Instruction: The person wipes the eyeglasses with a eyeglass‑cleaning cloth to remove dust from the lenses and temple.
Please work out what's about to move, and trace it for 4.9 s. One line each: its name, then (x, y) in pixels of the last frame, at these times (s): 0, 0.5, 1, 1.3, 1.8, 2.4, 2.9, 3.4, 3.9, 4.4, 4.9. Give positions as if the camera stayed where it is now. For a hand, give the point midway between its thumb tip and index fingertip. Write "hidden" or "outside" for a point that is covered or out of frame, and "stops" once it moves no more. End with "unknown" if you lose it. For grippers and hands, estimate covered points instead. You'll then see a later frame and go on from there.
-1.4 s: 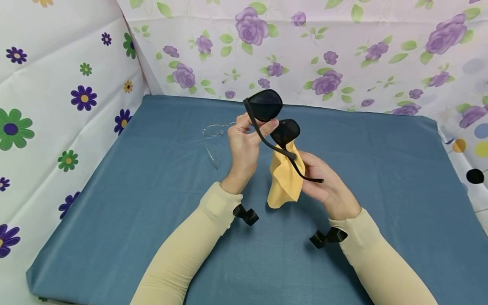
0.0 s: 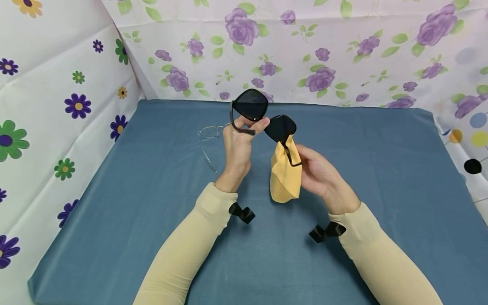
black sunglasses: (266, 119) (264, 119) (257, 116) (266, 120) (282, 132) (277, 128) (280, 131) (273, 126) (271, 125) (279, 130) (273, 126)
yellow cleaning cloth: (286, 172) (298, 161) (311, 150) (319, 142) (293, 148) (297, 150) (287, 148) (289, 159) stops
left hand: (262, 125) (260, 122) (252, 123) (260, 125) (277, 134) (273, 133) (274, 136) (266, 131) (265, 129) (273, 135) (268, 131)

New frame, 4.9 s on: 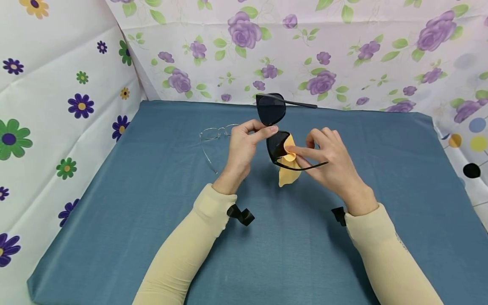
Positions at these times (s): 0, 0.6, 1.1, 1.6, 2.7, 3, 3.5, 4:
black sunglasses: (274, 128) (278, 129) (281, 133) (271, 126) (277, 132) (283, 137) (275, 131) (284, 139)
left hand: (270, 133) (273, 135) (275, 136) (266, 130) (271, 136) (277, 140) (270, 136) (278, 141)
right hand: (288, 152) (290, 144) (277, 156) (287, 151) (288, 150) (280, 154) (289, 157) (282, 155)

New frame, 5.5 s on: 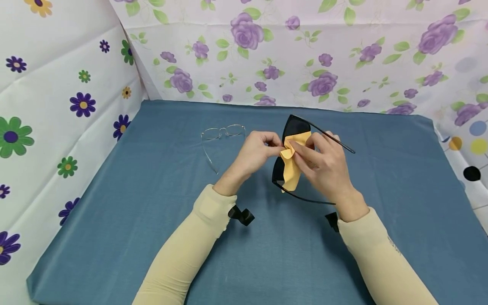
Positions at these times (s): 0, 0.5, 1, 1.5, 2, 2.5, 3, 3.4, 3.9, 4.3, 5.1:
black sunglasses: (285, 152) (287, 156) (285, 146) (285, 153) (288, 158) (286, 152) (287, 155) (285, 152) (287, 154) (291, 160) (286, 152)
yellow cleaning cloth: (293, 160) (294, 158) (296, 155) (296, 158) (301, 157) (302, 150) (297, 151) (298, 151) (304, 150) (303, 154) (297, 168)
right hand: (288, 147) (298, 138) (299, 139) (290, 148) (300, 137) (304, 136) (288, 146) (290, 150) (307, 140) (297, 143) (296, 149)

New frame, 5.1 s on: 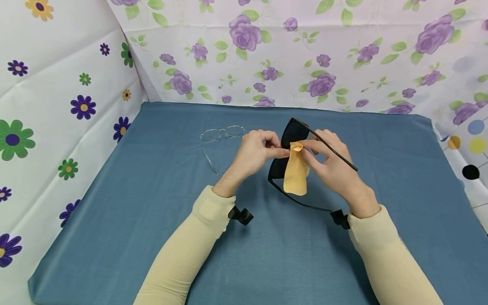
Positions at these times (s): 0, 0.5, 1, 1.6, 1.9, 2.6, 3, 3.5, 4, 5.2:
yellow cleaning cloth: (296, 168) (290, 167) (301, 158) (302, 151) (295, 148) (300, 161) (299, 156) (304, 154) (295, 159) (300, 163)
right hand: (295, 149) (294, 149) (304, 139) (294, 139) (287, 148) (297, 148) (298, 144) (304, 135) (294, 148) (299, 146)

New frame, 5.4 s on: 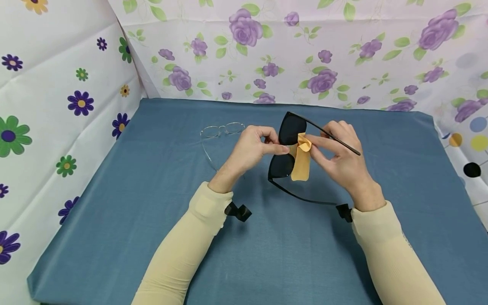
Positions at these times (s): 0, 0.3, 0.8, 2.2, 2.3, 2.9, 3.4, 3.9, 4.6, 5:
black sunglasses: (284, 149) (286, 151) (289, 157) (282, 138) (284, 141) (285, 139) (316, 112) (303, 119) (315, 133) (316, 137)
yellow cleaning cloth: (302, 157) (306, 151) (309, 154) (287, 165) (286, 165) (288, 171) (305, 151) (298, 158) (302, 150) (302, 153)
left hand: (279, 150) (280, 152) (285, 158) (276, 141) (278, 142) (279, 139) (285, 148) (270, 149) (274, 156) (275, 156)
right hand: (302, 141) (312, 136) (308, 130) (290, 145) (290, 142) (290, 145) (312, 129) (303, 135) (316, 137) (319, 140)

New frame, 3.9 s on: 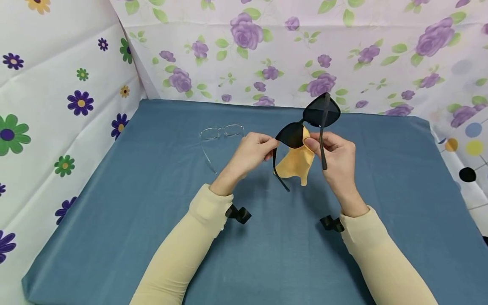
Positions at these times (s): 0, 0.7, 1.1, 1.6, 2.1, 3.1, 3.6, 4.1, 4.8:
black sunglasses: (303, 121) (314, 135) (316, 139) (313, 139) (315, 134) (323, 135) (319, 137) (319, 135) (292, 116)
yellow cleaning cloth: (297, 160) (302, 152) (301, 155) (307, 163) (303, 154) (307, 151) (303, 155) (303, 154) (337, 138)
left hand: (270, 151) (274, 158) (275, 158) (273, 158) (275, 156) (283, 147) (280, 146) (278, 144) (259, 128)
right hand: (303, 137) (315, 139) (319, 142) (309, 145) (309, 137) (317, 136) (312, 139) (314, 136) (343, 122)

